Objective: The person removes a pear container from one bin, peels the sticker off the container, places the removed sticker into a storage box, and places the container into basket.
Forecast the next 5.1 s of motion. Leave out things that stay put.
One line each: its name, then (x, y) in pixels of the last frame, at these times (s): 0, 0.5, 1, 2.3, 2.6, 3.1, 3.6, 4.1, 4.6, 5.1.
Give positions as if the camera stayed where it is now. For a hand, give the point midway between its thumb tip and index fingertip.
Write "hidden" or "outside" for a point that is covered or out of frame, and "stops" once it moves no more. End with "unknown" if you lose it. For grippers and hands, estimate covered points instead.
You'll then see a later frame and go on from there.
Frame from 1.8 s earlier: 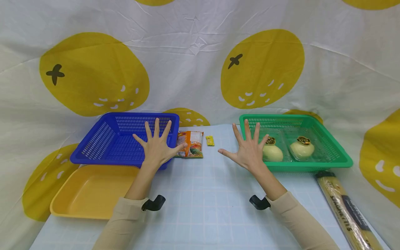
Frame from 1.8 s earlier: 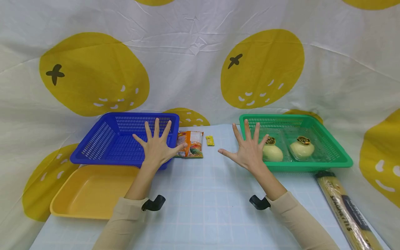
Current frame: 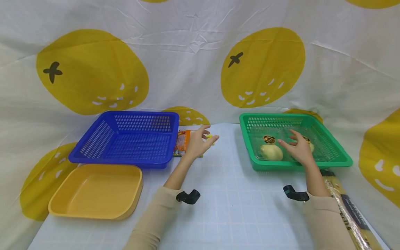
clear plastic container with a pear: (271, 148) (271, 148) (271, 148) (272, 147) (273, 146) (277, 142) (276, 139) (273, 142) (266, 148) (263, 151)
round black and gold sticker: (269, 140) (269, 140) (269, 140) (271, 139) (273, 137) (276, 131) (277, 129) (273, 131) (266, 137) (262, 140)
left hand: (214, 131) (242, 134) (257, 136) (277, 141) (274, 142) (271, 140) (268, 140) (261, 143) (252, 152) (246, 155)
right hand: (286, 135) (286, 137) (285, 137) (285, 139) (288, 138) (298, 136) (301, 135) (297, 138) (289, 143) (284, 148)

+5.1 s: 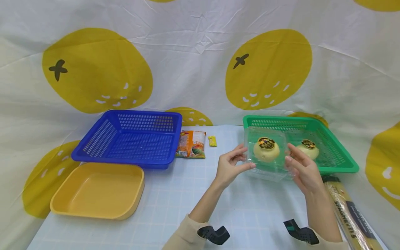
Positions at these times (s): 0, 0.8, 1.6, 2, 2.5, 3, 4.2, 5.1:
clear plastic container with a pear: (267, 153) (260, 155) (250, 157) (245, 158) (240, 159) (234, 164) (221, 173) (212, 179)
round black and gold sticker: (266, 143) (260, 147) (249, 149) (244, 150) (239, 151) (232, 155) (218, 165) (210, 172)
left hand: (250, 158) (243, 164) (233, 166) (227, 168) (222, 170) (216, 175) (202, 183) (194, 190)
right hand: (289, 151) (283, 156) (270, 156) (265, 157) (259, 159) (252, 163) (237, 173) (228, 179)

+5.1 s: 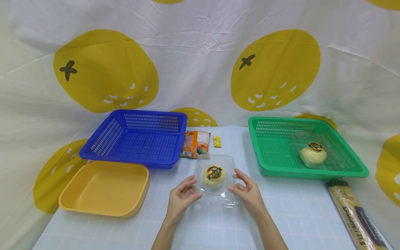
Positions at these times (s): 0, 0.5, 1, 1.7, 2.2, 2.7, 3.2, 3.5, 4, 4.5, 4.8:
left hand: (197, 190) (196, 194) (198, 193) (203, 180) (209, 173) (211, 174) (211, 176) (211, 177) (214, 176) (216, 179) (216, 179)

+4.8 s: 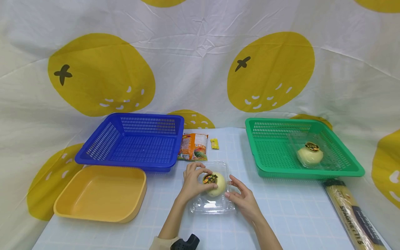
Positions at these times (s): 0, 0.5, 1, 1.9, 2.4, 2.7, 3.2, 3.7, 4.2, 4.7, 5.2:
left hand: (214, 181) (209, 176) (209, 176) (208, 176) (208, 177) (207, 177) (207, 176) (206, 177) stops

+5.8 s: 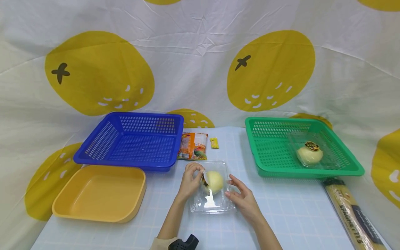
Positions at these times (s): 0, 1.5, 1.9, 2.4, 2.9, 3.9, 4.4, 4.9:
round black and gold sticker: (205, 178) (203, 177) (203, 177) (203, 176) (201, 175) (203, 176) (197, 176) (161, 178)
left hand: (202, 174) (201, 174) (201, 173) (200, 173) (200, 173) (200, 170) (192, 171) (152, 176)

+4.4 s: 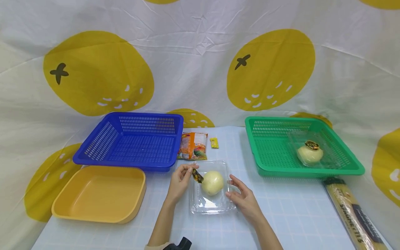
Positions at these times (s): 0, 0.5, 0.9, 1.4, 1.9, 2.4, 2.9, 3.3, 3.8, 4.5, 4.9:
round black and gold sticker: (198, 176) (161, 179) (126, 184) (115, 186) (118, 185) stops
left hand: (192, 171) (152, 176) (114, 182) (103, 186) (108, 185) (108, 187) (106, 183) (107, 177) (137, 179) (188, 183) (197, 187)

